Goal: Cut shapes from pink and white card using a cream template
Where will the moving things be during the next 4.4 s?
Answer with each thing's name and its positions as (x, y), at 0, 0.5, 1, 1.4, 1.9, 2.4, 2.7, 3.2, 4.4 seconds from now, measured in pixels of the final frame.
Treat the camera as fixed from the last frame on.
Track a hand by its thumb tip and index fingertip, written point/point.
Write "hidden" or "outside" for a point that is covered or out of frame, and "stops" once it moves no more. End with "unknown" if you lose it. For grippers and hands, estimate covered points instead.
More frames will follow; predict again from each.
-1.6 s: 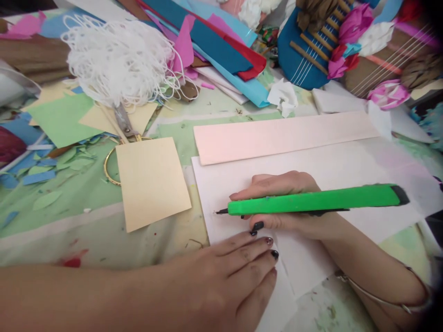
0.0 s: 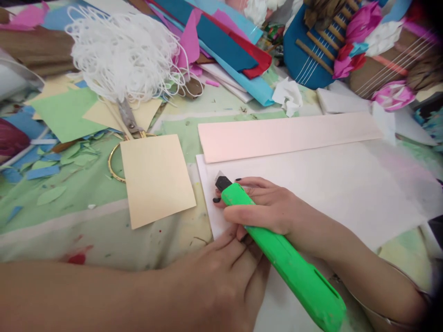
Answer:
green utility knife: hidden (288, 249) (290, 248) (281, 257) (286, 248) hidden hidden outside outside
small pink card piece: (223, 210) (224, 209) (242, 203) (242, 203) (242, 203) (242, 203) (242, 203) (267, 209) (256, 203)
left hand: (243, 298)/(256, 263) (233, 288)/(255, 254) (216, 284)/(225, 244) (221, 278)/(225, 247) (220, 286)/(228, 250) (221, 248)/(233, 237) (211, 234)/(229, 235) (230, 192)/(218, 200) (224, 173)/(217, 169)

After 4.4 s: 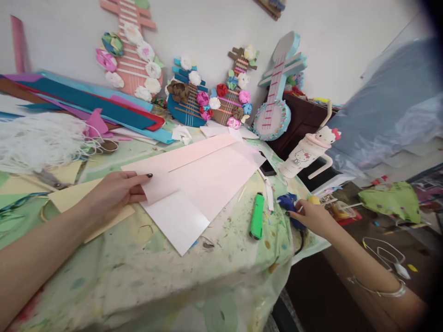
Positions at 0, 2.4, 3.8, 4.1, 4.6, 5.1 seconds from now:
gold-handled scissors: (55, 184) (55, 184) (92, 137) (172, 138) (200, 161) (203, 162)
small pink card piece: (161, 185) (158, 178) (139, 180) (139, 180) (155, 179) (150, 174)
left hand: (137, 178)/(134, 178) (136, 172)/(139, 173) outside (107, 153)/(103, 148) (126, 172)/(126, 168) (116, 164)/(116, 163)
right hand: (274, 211)/(281, 213) (220, 151)/(223, 149) (69, 123)/(63, 128) (156, 130)/(159, 133) (189, 173)/(188, 158) (191, 173)/(182, 164)

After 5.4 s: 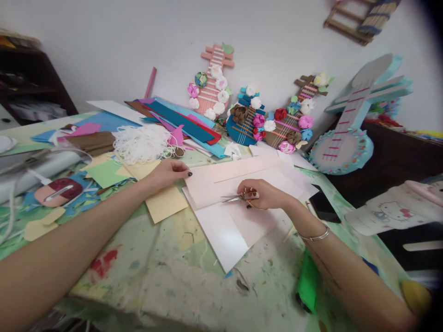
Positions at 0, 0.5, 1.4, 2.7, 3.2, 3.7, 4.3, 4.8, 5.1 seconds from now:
left hand: (176, 173)/(172, 174) (178, 175)/(172, 175) (175, 174)/(172, 174) (176, 174)/(172, 175) (176, 172)/(177, 165) (185, 193)/(194, 200) stops
right hand: (238, 202)/(223, 197) (234, 201)/(221, 199) (233, 200)/(218, 198) (230, 202)/(219, 198) stops

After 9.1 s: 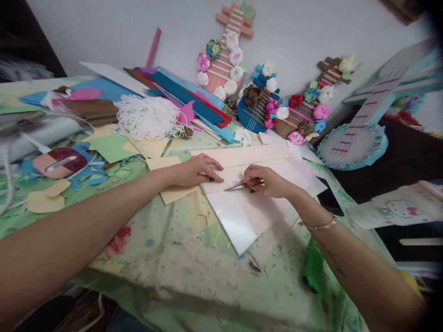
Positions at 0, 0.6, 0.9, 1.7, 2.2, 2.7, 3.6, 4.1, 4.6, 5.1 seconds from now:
gold-handled scissors: (245, 185) (244, 186) (243, 186) (240, 186) (240, 186) (240, 186) (235, 187) stops
left hand: (197, 175)/(206, 183) (194, 175)/(206, 183) (195, 175)/(205, 183) (196, 174)/(206, 182) (196, 173)/(206, 180) (196, 171)/(208, 176) (191, 164)/(201, 163) stops
right hand: (240, 187)/(227, 186) (237, 186)/(224, 187) (237, 186)/(224, 186) (234, 186)/(222, 186) (234, 186)/(221, 186) (237, 188)/(222, 187) (233, 191)/(217, 189) stops

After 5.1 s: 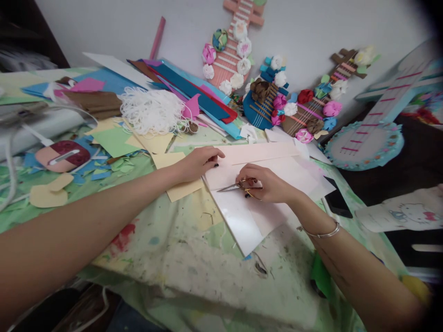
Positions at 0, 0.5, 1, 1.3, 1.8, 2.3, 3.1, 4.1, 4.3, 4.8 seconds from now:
left hand: (197, 160)/(207, 158) (196, 160)/(207, 157) (196, 160)/(206, 158) (196, 159)/(206, 157) (196, 158)/(206, 156) (196, 158)/(205, 157) (197, 160)/(205, 158) (203, 164)/(204, 162) (207, 174)/(204, 162) (201, 167)/(199, 154)

